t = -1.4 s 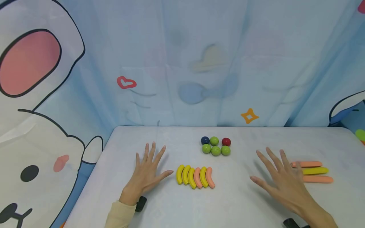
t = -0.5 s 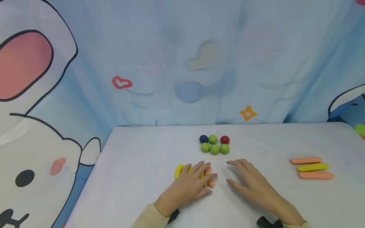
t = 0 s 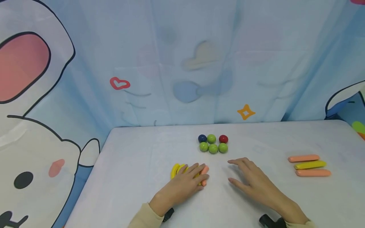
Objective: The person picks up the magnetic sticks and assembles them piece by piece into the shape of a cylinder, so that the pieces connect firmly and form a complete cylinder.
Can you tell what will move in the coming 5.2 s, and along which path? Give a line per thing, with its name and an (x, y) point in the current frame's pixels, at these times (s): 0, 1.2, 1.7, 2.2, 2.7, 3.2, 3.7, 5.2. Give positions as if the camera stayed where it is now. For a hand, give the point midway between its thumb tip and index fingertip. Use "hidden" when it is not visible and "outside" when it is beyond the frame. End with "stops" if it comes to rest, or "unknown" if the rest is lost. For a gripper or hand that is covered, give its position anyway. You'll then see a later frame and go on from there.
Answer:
yellow curved magnetic stick: (174, 170) (155, 175) (155, 176) (152, 169) stops
yellow curved magnetic stick: (181, 167) (159, 170) (159, 170) (159, 168) (156, 166) stops
yellow curved magnetic stick: (198, 177) (174, 168) (175, 168) (175, 168) stops
pink curved magnetic stick: (204, 175) (181, 166) (181, 167) (180, 168) (178, 168) (178, 168) (185, 169) (201, 174)
green magnetic ball: (223, 148) (223, 148) (223, 148) (223, 148) (223, 148) (223, 148) (223, 148) (219, 176)
left hand: (215, 180) (178, 167) (176, 168) (171, 167) (168, 166) (189, 162) (197, 166) (212, 174)
right hand: (236, 170) (213, 170) (192, 165) (190, 167) (190, 166) (219, 149) (229, 148) (224, 175)

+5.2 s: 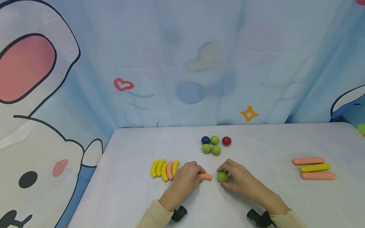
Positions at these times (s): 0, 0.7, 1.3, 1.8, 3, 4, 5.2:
pink curved magnetic stick: (204, 176) (205, 174) (207, 172) (207, 172) (226, 168) (231, 169) (226, 169)
green magnetic ball: (222, 177) (218, 178) (219, 175) (220, 174) (238, 171) (245, 173) (238, 184)
green magnetic ball: (206, 148) (206, 148) (206, 148) (206, 148) (206, 148) (207, 152) (201, 173)
left hand: (215, 175) (216, 173) (217, 171) (214, 170) (193, 163) (218, 153) (213, 172)
right hand: (228, 177) (224, 178) (221, 172) (220, 171) (237, 169) (241, 169) (234, 170)

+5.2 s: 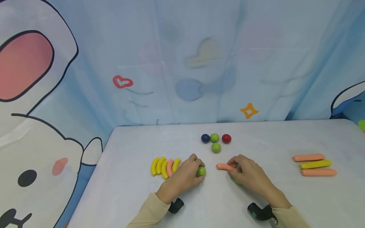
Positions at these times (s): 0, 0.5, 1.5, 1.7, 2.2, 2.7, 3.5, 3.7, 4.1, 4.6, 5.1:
yellow curved magnetic stick: (175, 165) (175, 165) (175, 165) (175, 165) (175, 165) (175, 165) (175, 165) (180, 163) (186, 169) (196, 169) (199, 168)
green magnetic ball: (238, 181) (235, 182) (232, 182) (230, 183) (231, 183) (230, 183) (234, 184) (235, 184) (238, 185) (235, 186) (231, 187)
green magnetic ball: (201, 171) (204, 168) (205, 168) (206, 168) (206, 168) (206, 168) (212, 165) (215, 162) (218, 163) (214, 166) (211, 165)
left hand: (213, 169) (217, 167) (219, 167) (220, 168) (220, 166) (220, 166) (196, 158) (193, 162) (197, 167) (210, 167) (211, 167)

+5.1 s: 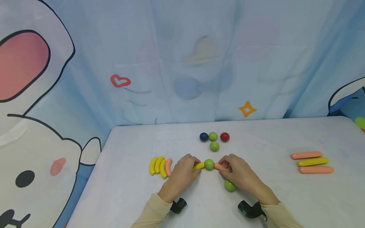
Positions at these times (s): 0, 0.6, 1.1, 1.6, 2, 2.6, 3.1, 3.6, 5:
yellow curved magnetic stick: (196, 167) (197, 167) (197, 167) (196, 167) (197, 167) (202, 165) (206, 162) (216, 159) (231, 161)
pink curved magnetic stick: (222, 168) (223, 168) (222, 168) (224, 173) (227, 177) (230, 183) (232, 184) (237, 184) (252, 186)
green magnetic ball: (230, 185) (230, 185) (230, 186) (230, 185) (230, 187) (228, 194) (229, 195) (230, 194) (241, 196)
green magnetic ball: (209, 164) (209, 164) (209, 165) (209, 165) (209, 165) (216, 166) (220, 166) (230, 165) (246, 168)
green magnetic ball: (214, 146) (214, 146) (214, 146) (214, 146) (214, 146) (214, 146) (214, 146) (214, 146) (202, 158)
left hand: (210, 165) (210, 166) (210, 166) (208, 166) (209, 166) (210, 165) (213, 164) (213, 159) (216, 157)
right hand: (227, 167) (227, 167) (224, 165) (216, 165) (216, 165) (222, 167) (223, 165) (233, 164) (247, 165)

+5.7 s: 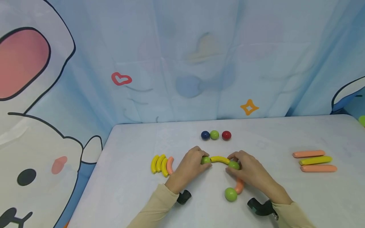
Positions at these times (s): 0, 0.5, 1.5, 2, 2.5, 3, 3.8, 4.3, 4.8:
pink curved magnetic stick: (169, 165) (169, 165) (169, 165) (175, 160) (185, 167) (200, 168) (200, 168) stops
yellow curved magnetic stick: (220, 159) (220, 159) (221, 162) (222, 162) (229, 162) (228, 163) stops
pink curved magnetic stick: (240, 184) (239, 184) (237, 188) (237, 189) (241, 190) (239, 193) (233, 200) (232, 199) (219, 193)
green magnetic ball: (231, 194) (228, 193) (224, 198) (224, 199) (225, 197) (224, 199) (224, 200) (222, 198) (210, 189)
green magnetic ball: (234, 166) (233, 165) (229, 173) (231, 175) (239, 176) (238, 177) (240, 176) (239, 176) (237, 180)
green magnetic ball: (206, 161) (206, 161) (207, 164) (208, 164) (215, 161) stops
left hand: (219, 159) (219, 161) (212, 159) (187, 160) (197, 165) (213, 165) (215, 164) stops
right hand: (236, 164) (235, 163) (228, 162) (230, 162) (238, 162) (236, 164) (230, 199) (231, 197) (220, 188)

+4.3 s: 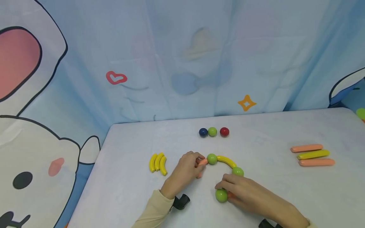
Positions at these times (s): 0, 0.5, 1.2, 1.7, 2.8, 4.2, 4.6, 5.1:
yellow curved magnetic stick: (227, 160) (228, 162) (228, 163) hidden (219, 157) (224, 161) stops
pink curved magnetic stick: (231, 195) (218, 190) (213, 188) (219, 190) (218, 186) stops
green magnetic ball: (221, 195) (209, 186) (204, 182) (204, 182) (202, 179) stops
green magnetic ball: (238, 172) (236, 176) (233, 179) hidden (231, 177) stops
left hand: (214, 161) (216, 161) (216, 161) (215, 161) (215, 178) (215, 179) (215, 179) (212, 157)
right hand: (230, 193) (219, 185) (214, 181) (222, 166) (218, 156) (236, 179) (235, 178) (231, 159)

